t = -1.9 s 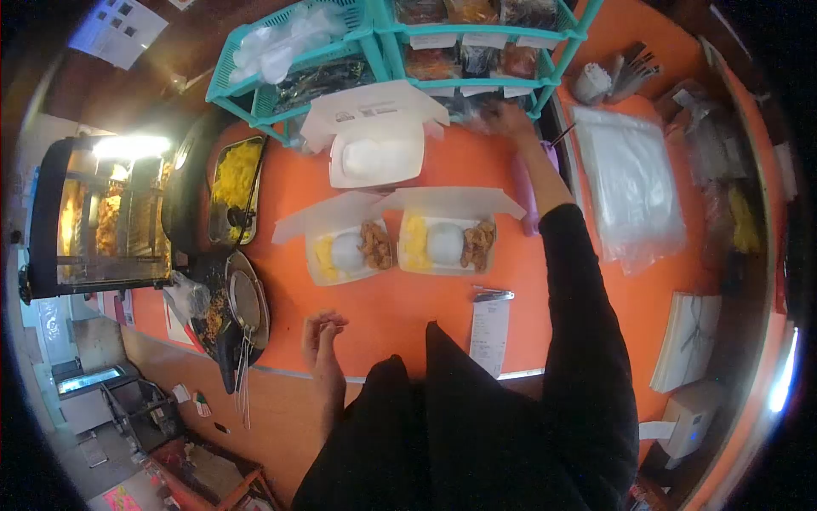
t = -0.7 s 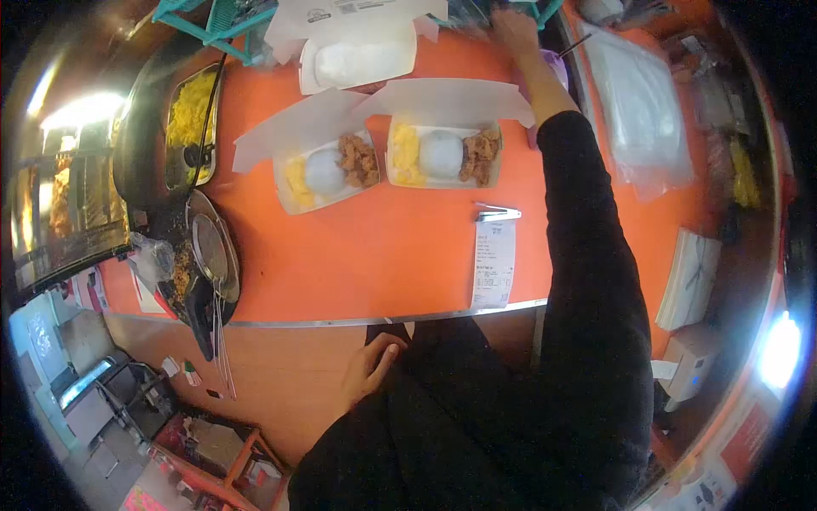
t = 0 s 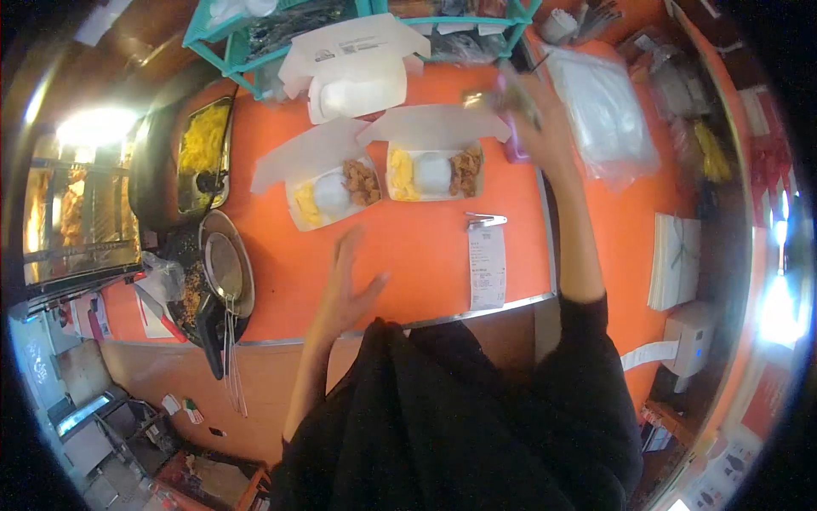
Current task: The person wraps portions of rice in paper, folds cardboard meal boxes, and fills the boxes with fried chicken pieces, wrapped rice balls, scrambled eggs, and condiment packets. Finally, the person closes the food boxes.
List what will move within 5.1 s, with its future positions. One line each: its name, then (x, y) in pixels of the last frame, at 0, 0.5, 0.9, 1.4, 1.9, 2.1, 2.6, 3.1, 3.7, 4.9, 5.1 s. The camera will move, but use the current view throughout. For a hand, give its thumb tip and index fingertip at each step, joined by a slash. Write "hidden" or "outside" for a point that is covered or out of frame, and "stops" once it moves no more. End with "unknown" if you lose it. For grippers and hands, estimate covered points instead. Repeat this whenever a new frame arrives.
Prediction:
cardboard meal box with orange lettering: (434, 170) (434, 170) (434, 170) (434, 170) (434, 170) (434, 170) (434, 170) (419, 175) (399, 255) (382, 260) (382, 260)
green condiment packet: (507, 98) (413, 161) (408, 159) (408, 159) (408, 159) (408, 159) (408, 159) (408, 159) (408, 159) hidden hidden
green condiment packet: hidden (380, 293) (379, 291) (379, 276) (444, 124) (511, 77) (460, 44) hidden hidden hidden hidden
left hand: (385, 273)/(370, 236) (331, 198)/(321, 184) (380, 286)/(375, 257) (372, 270)/(373, 262) (430, 143)/(424, 129) (475, 133)/(472, 112) (409, 269)/(413, 265) (346, 228)/(328, 217) (421, 323)/(404, 300) (341, 269)/(333, 250) (344, 269)/(334, 248)
right hand: (507, 107)/(505, 81) (435, 182)/(439, 146) (439, 191)/(439, 172) (478, 153)/(481, 152) (471, 67)/(467, 62) (501, 81)/(505, 67) (454, 55)/(458, 42) (447, 143)/(453, 139) (428, 311)/(418, 261) (425, 267)/(439, 246) (414, 264)/(429, 241)

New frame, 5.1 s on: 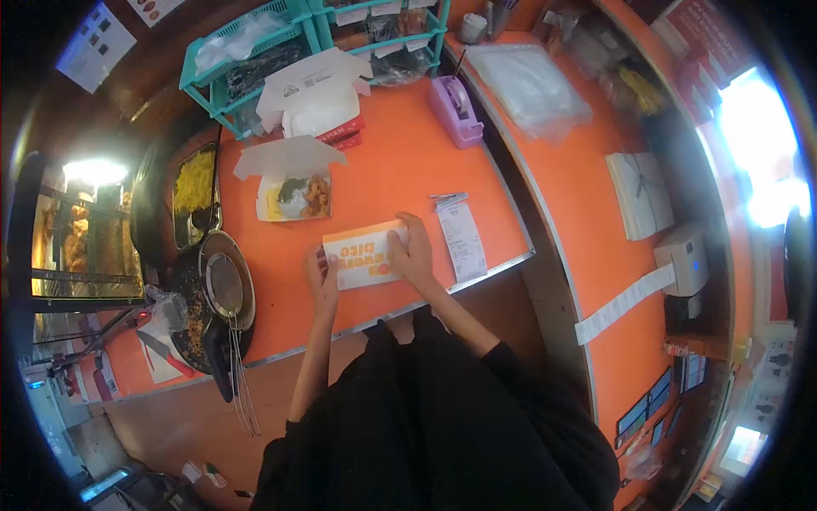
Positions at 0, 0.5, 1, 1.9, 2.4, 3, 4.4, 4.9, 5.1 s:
cardboard meal box with orange lettering: (366, 254) (371, 251) (370, 246) (372, 253) (371, 275) (388, 269) (303, 302) (285, 300) (285, 300)
cardboard meal box with orange lettering: (294, 194) (294, 194) (294, 194) (294, 194) (294, 194) (294, 194) (287, 193) (340, 230) (353, 231)
left hand: (333, 259)/(322, 244) (335, 265)/(340, 270) (330, 261)/(332, 254) (333, 235)/(337, 235) (385, 244)/(371, 241) (414, 262)/(391, 234) (326, 291)/(289, 272) (360, 270)/(354, 266) (327, 266)/(310, 261)
right hand: (392, 237)/(401, 216) (397, 257)/(414, 236) (401, 251)/(419, 230) (391, 223)/(395, 217) (440, 189)/(440, 190) (481, 139)/(479, 139) (305, 151)/(294, 136) (385, 250)/(364, 218) (384, 216)/(391, 185)

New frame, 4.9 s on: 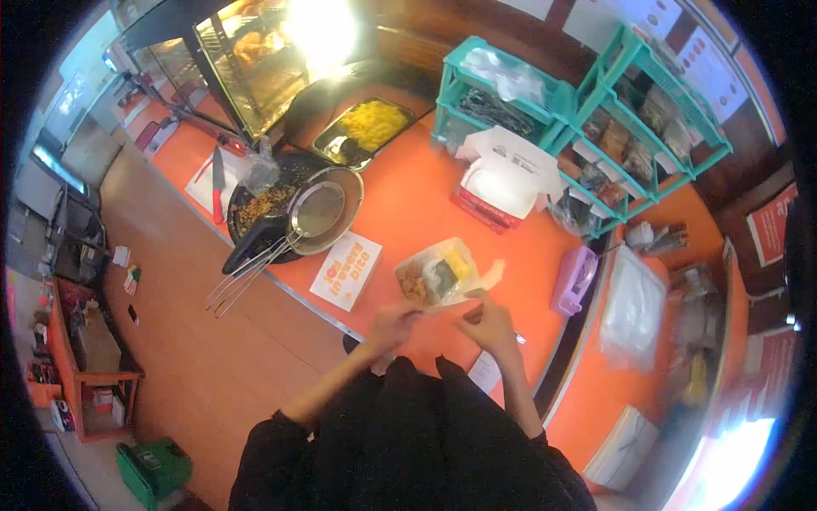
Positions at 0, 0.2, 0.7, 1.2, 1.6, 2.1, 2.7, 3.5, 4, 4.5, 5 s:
left hand: (421, 315)/(420, 308) (401, 287)/(395, 271) (412, 279)/(411, 273) (417, 264)/(415, 249) (416, 261)/(414, 241) (415, 255)/(418, 241) (414, 259)/(414, 242) (411, 304)/(393, 276) (410, 302)/(397, 272) (408, 302)/(405, 283) (411, 267)/(409, 276)
right hand: (453, 324)/(463, 291) (470, 300)/(495, 287) (477, 292)/(480, 289) (473, 288)/(480, 281) (471, 289)/(480, 282) (473, 289)/(480, 283) (472, 288)/(480, 283) (482, 311)/(489, 305) (474, 300)/(486, 288) (475, 301)/(488, 290) (472, 277)/(489, 276)

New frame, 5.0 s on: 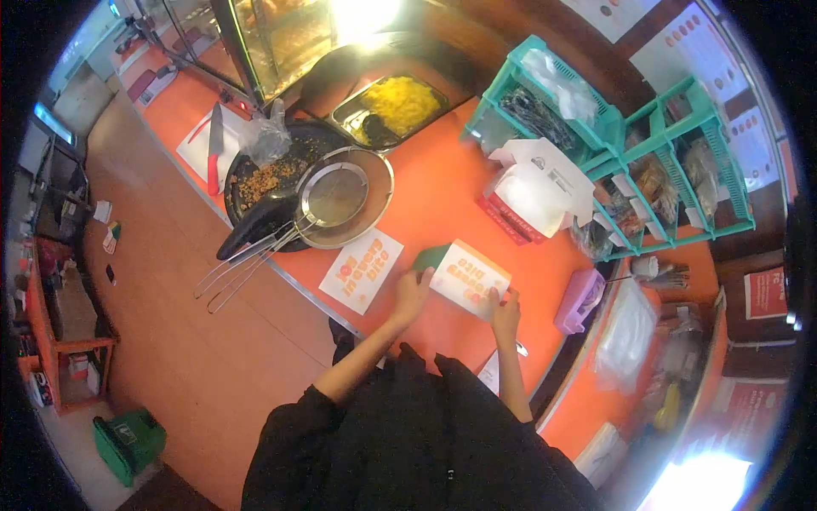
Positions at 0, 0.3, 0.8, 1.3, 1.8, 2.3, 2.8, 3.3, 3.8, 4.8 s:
cardboard meal box with orange lettering: (468, 280) (472, 280) (480, 283) (481, 278) (481, 282) (470, 317) (468, 322) (501, 325) (516, 317) (519, 314)
left hand: (433, 273)/(426, 280) (434, 261)/(418, 254) (444, 271)/(444, 256) (454, 250)/(456, 242) (465, 242)/(466, 239) (486, 329)/(478, 323) (467, 335)/(482, 300) (497, 338)/(514, 300) (503, 333)/(528, 298) (487, 311)/(495, 300)
right hand: (493, 290)/(507, 289) (491, 293)/(494, 300) (495, 310)/(515, 298) (511, 280)/(523, 274) (509, 277)/(510, 275) (587, 328)/(589, 328) (567, 330)/(566, 329) (501, 333)/(506, 336) (580, 360)/(588, 354) (630, 353)/(635, 352)

